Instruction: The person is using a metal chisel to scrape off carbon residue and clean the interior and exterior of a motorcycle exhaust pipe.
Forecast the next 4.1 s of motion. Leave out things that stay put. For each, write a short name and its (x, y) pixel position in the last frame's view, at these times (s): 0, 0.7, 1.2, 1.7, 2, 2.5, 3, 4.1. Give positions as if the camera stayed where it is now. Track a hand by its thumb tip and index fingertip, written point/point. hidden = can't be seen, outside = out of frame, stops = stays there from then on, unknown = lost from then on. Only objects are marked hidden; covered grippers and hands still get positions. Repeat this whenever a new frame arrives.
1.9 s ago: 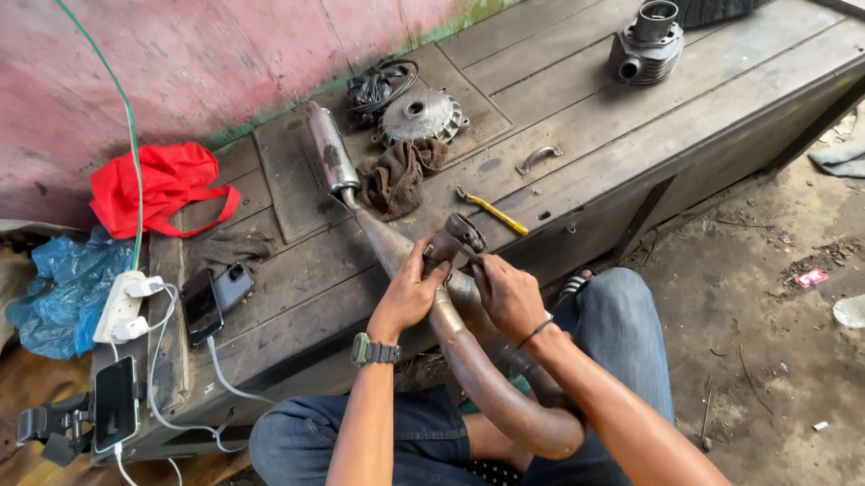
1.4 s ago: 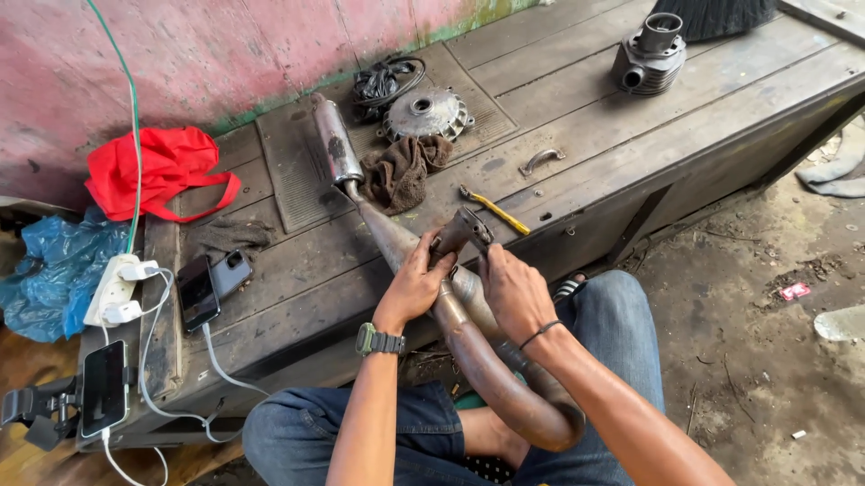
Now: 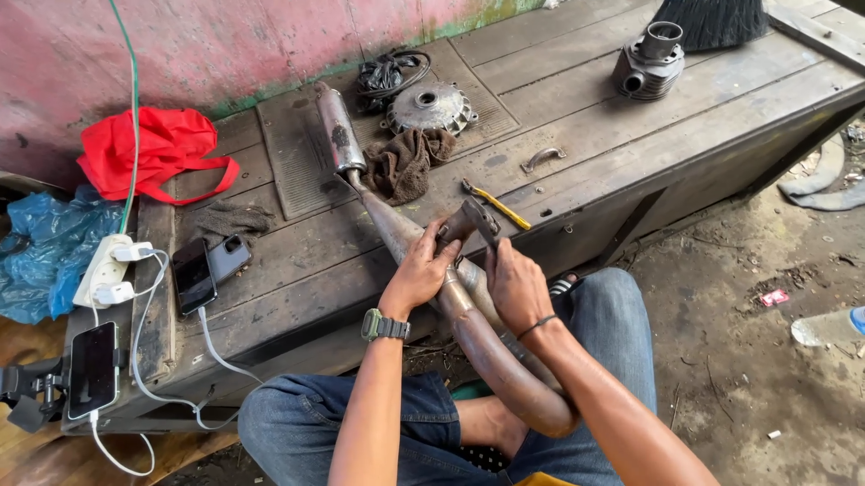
long flat metal chisel: (499, 254) (489, 262) (502, 240) (498, 235) (488, 237) (499, 225) stops
right hand: (487, 254)/(496, 255) (482, 267)/(493, 268) (492, 257)/(506, 256) (493, 255)/(499, 256) (490, 251)/(496, 250) (497, 237)/(507, 241) (484, 223)/(505, 237) (491, 246)/(495, 242)

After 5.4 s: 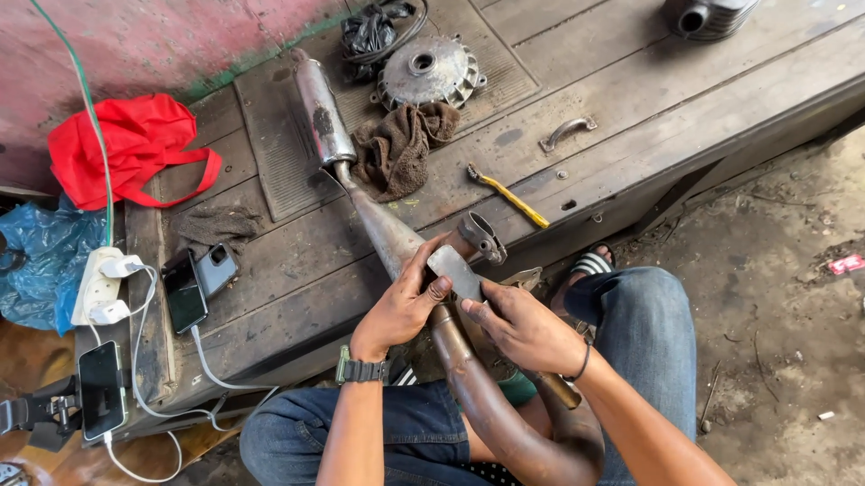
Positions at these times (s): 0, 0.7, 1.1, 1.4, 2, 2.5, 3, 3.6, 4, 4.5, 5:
long flat metal chisel: (497, 311) (497, 309) (494, 307) (492, 309) (497, 309) (499, 318) (499, 321) (570, 334) (607, 286) (615, 256) (583, 194)
left hand: (457, 265)/(448, 224) (457, 267)/(449, 230) (453, 265)/(443, 230) (450, 266)/(437, 228) (454, 269)/(450, 232) (458, 277)/(450, 237) (455, 275)/(451, 239) (464, 293)/(454, 241) (459, 257)/(460, 247) (463, 239)/(464, 231) (505, 282)/(463, 229)
right hand: (469, 296)/(486, 320) (468, 292)/(489, 323) (469, 291)/(484, 317) (462, 295)/(480, 319) (471, 292)/(492, 318) (468, 303)/(479, 324) (468, 305)/(483, 325) (541, 334)/(540, 335) (588, 283)/(590, 293) (616, 254)/(602, 254) (523, 211)/(529, 206)

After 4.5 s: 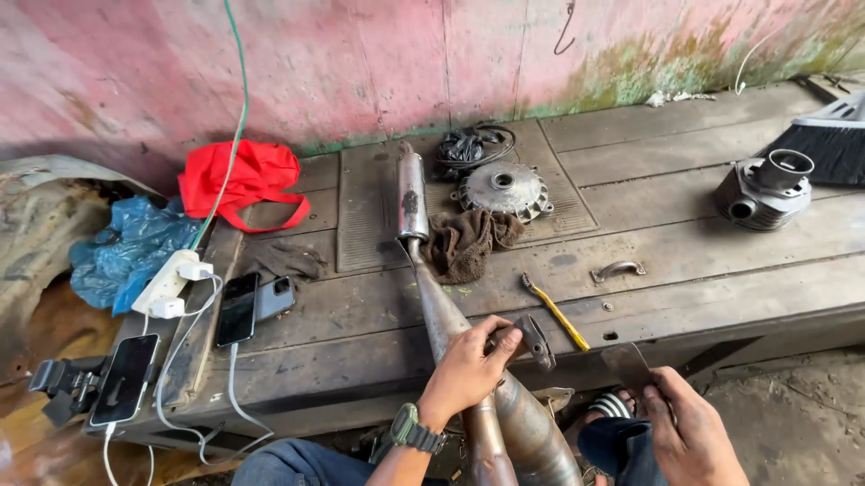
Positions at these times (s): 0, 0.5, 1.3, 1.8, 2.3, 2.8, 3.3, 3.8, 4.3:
long flat metal chisel: (651, 396) (640, 326) (630, 301) (613, 292) (611, 300) (600, 286) (600, 309) (602, 312) (622, 330)
left hand: (522, 334)/(516, 329) (556, 384)/(520, 326) (549, 373)/(515, 327) (543, 375)/(512, 326) (537, 372)/(510, 327) (539, 371)/(512, 330) (535, 366)/(509, 331) (529, 359)/(504, 337) (521, 342)/(514, 320)
right hand: (653, 393)/(638, 390) (581, 326)/(586, 323) (569, 324)/(572, 320) (558, 321)/(564, 321) (559, 324)/(572, 324) (551, 318)/(560, 315) (575, 320)/(558, 317) (574, 346)/(536, 331) (606, 324)/(610, 331)

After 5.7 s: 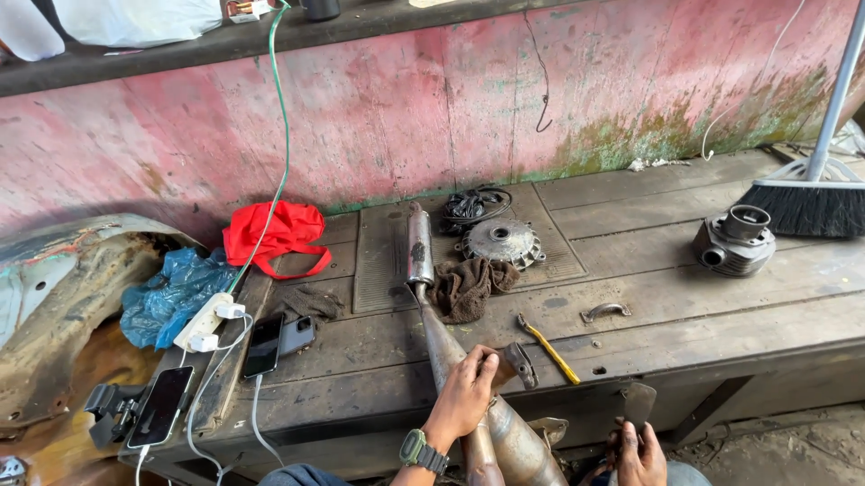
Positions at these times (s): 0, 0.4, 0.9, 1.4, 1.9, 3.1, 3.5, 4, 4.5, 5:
long flat metal chisel: (632, 439) (623, 438) (552, 431) (522, 428) (519, 429) (525, 422) stops
left hand: (497, 355)/(497, 368) (503, 359)/(502, 366) (484, 366)/(507, 367) (504, 404)/(504, 352) (504, 404)/(507, 357) (509, 400)/(503, 364) (507, 397)/(504, 365) (510, 391)/(508, 372) (508, 391)/(484, 355) (505, 391)/(511, 369)
right hand: (630, 422)/(617, 420) (625, 424)/(605, 425) (535, 428)/(534, 397) (510, 419)/(511, 410) (507, 420)/(510, 414) (509, 412)/(506, 411) (509, 409)/(509, 421) (511, 405)/(523, 425) (510, 406)/(527, 416) (505, 404)/(517, 427)

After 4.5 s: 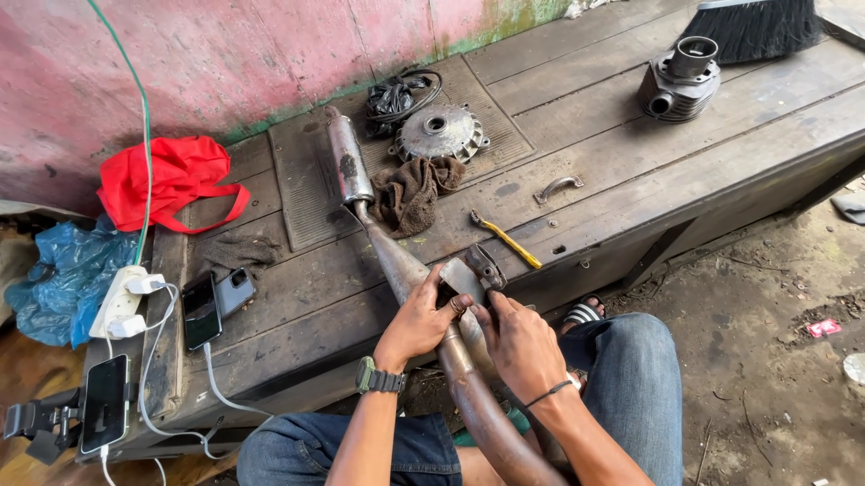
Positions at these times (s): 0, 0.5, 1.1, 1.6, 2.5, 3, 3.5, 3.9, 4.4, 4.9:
motorcycle exhaust pipe: (450, 342) (445, 347) (449, 341) (448, 346) (456, 339) (465, 332) (467, 330) (468, 337) stops
long flat metal chisel: (499, 316) (494, 321) (501, 317) (493, 317) (491, 301) (494, 299) (495, 294) (501, 305) stops
left hand: (470, 296)/(439, 263) (465, 300)/(469, 272) (469, 294)/(447, 262) (487, 321)/(465, 273) (491, 312)/(468, 256) (499, 309)/(474, 257) (498, 295)/(472, 257) (504, 307)/(474, 253) (512, 313)/(474, 253) (494, 310)/(472, 252)
right hand: (474, 311)/(493, 315) (469, 312)/(484, 330) (474, 309)/(492, 315) (479, 318)/(477, 300) (487, 310)/(486, 309) (488, 309)/(492, 310) (485, 302)/(493, 303) (487, 309)/(488, 301) stops

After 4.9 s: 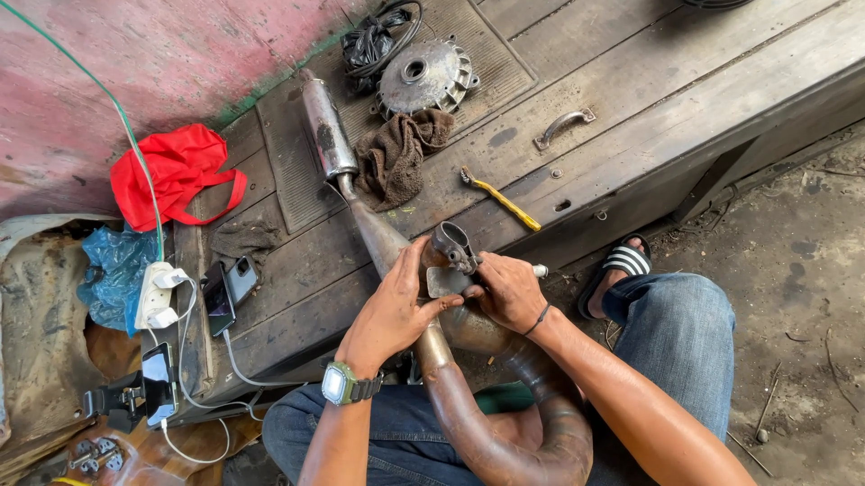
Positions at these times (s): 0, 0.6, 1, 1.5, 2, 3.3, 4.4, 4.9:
long flat metal chisel: (482, 277) (485, 279) (485, 282) (489, 297) stops
left hand: (456, 301)/(431, 236) (462, 292)/(431, 233) (461, 293)/(427, 234) (454, 307)/(428, 238) (452, 300)/(429, 233) (445, 287)/(429, 232) stops
right hand: (464, 294)/(477, 277) (469, 291)/(476, 272) (467, 292)/(476, 269) (471, 303)/(473, 275) (470, 305)/(478, 293) stops

